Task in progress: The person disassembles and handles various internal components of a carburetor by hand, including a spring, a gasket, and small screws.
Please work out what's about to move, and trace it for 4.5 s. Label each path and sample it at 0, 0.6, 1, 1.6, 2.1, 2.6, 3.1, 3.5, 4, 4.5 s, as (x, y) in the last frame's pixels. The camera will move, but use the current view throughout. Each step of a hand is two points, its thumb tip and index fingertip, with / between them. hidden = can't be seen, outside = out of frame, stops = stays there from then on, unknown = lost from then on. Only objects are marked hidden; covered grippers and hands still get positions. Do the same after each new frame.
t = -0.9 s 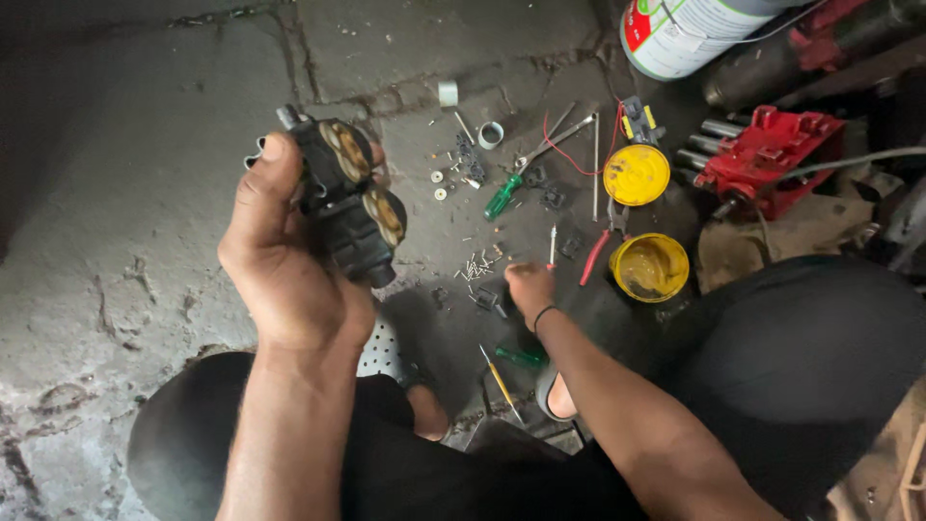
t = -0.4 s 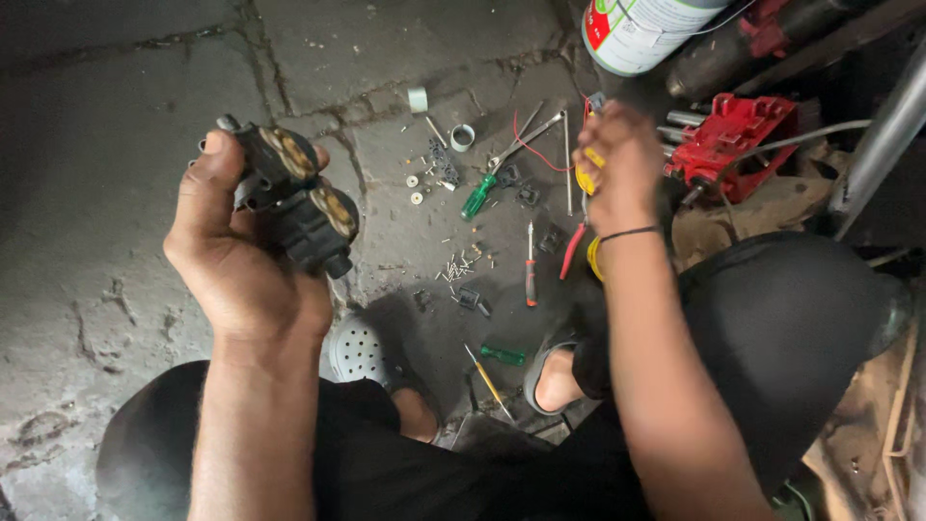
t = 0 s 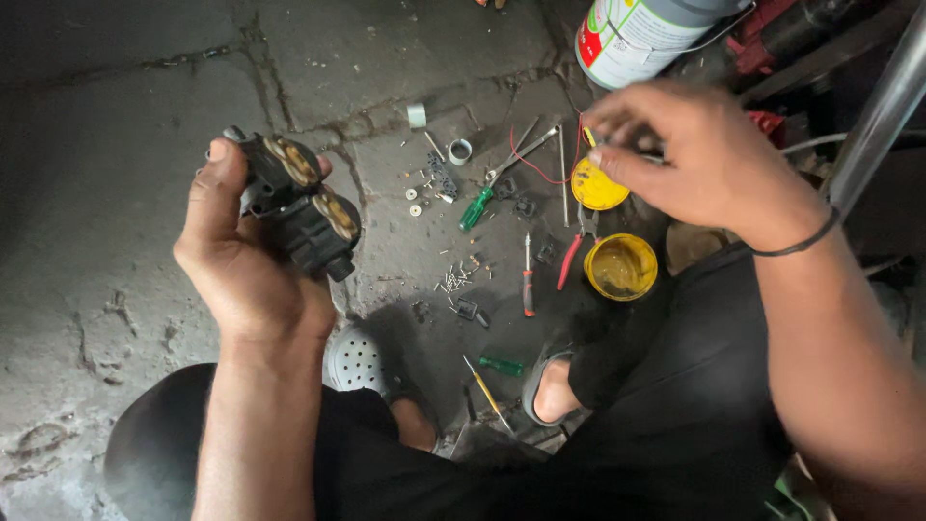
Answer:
black carburetor body: (298, 204) (313, 195) (339, 190) (369, 194) (391, 215) (425, 226) (451, 260) (455, 255) (457, 246) (454, 242)
small black carburetor cover: hidden hidden hidden hidden (378, 178) (419, 194) (458, 222) (461, 215) (510, 161) (501, 170)
left hand: (215, 154)/(255, 153) (231, 149)/(282, 155) (282, 155)/(307, 148) (312, 134)/(353, 136) (344, 158)/(386, 172) (356, 161)/(431, 179) (416, 179)/(461, 196) (416, 173)/(471, 193) (419, 173)/(480, 192) (413, 171)/(470, 192)
right hand: (600, 163)/(601, 124) (588, 207)/(586, 162) (576, 218)/(576, 172) (560, 224)/(560, 178) (558, 237)/(557, 188) (496, 234)/(503, 148) (464, 250)/(457, 192) (479, 237)/(464, 188) (541, 174)/(522, 141) (529, 182)/(504, 143)

